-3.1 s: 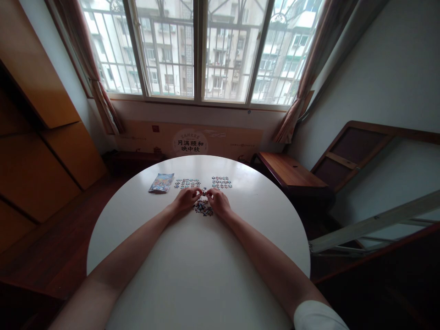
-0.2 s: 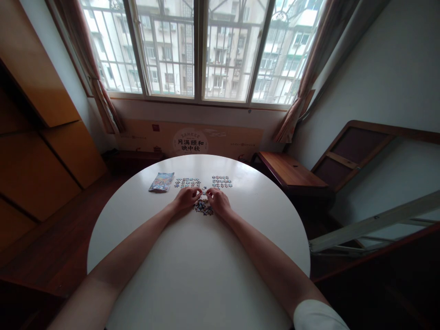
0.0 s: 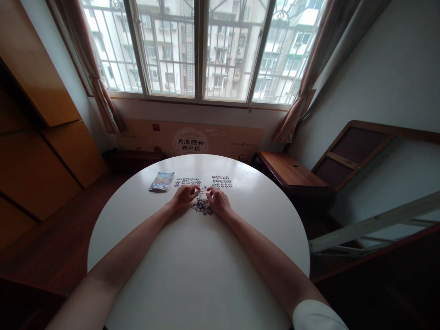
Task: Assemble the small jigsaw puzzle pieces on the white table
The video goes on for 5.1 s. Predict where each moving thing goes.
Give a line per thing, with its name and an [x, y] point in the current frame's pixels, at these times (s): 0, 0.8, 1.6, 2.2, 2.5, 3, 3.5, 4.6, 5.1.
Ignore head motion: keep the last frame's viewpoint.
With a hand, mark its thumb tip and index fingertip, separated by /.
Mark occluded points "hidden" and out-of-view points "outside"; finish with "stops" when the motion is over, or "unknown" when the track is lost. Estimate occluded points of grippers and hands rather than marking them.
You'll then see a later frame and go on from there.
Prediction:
small jigsaw piece: [200, 190] [176, 192] [178, 191] stops
left hand: [199, 191]/[200, 191] [174, 193]/[173, 193] [175, 196]/[179, 192] [176, 195]/[178, 192] [177, 195]/[178, 192] [177, 195]/[178, 191] [176, 195]/[178, 191] [176, 194]/[176, 186] [177, 195]/[178, 191]

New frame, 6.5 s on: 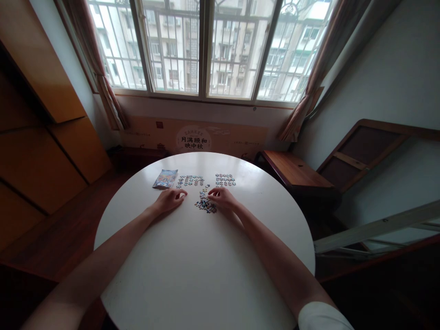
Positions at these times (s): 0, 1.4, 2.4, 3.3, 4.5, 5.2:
left hand: [184, 196]/[186, 195] [198, 191]/[200, 189] [203, 198]/[205, 197] [199, 192]/[200, 192] stops

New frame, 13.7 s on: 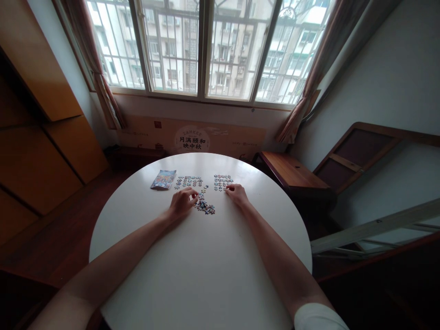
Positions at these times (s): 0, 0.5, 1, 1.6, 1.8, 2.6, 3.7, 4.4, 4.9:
right hand: [226, 190]/[225, 189] [225, 190]/[225, 188] [222, 183]/[219, 183] [210, 197]/[202, 187] [210, 196]/[203, 187] [210, 195]/[204, 188] [209, 195]/[209, 195] [210, 196]/[209, 195] [203, 195]/[204, 193]

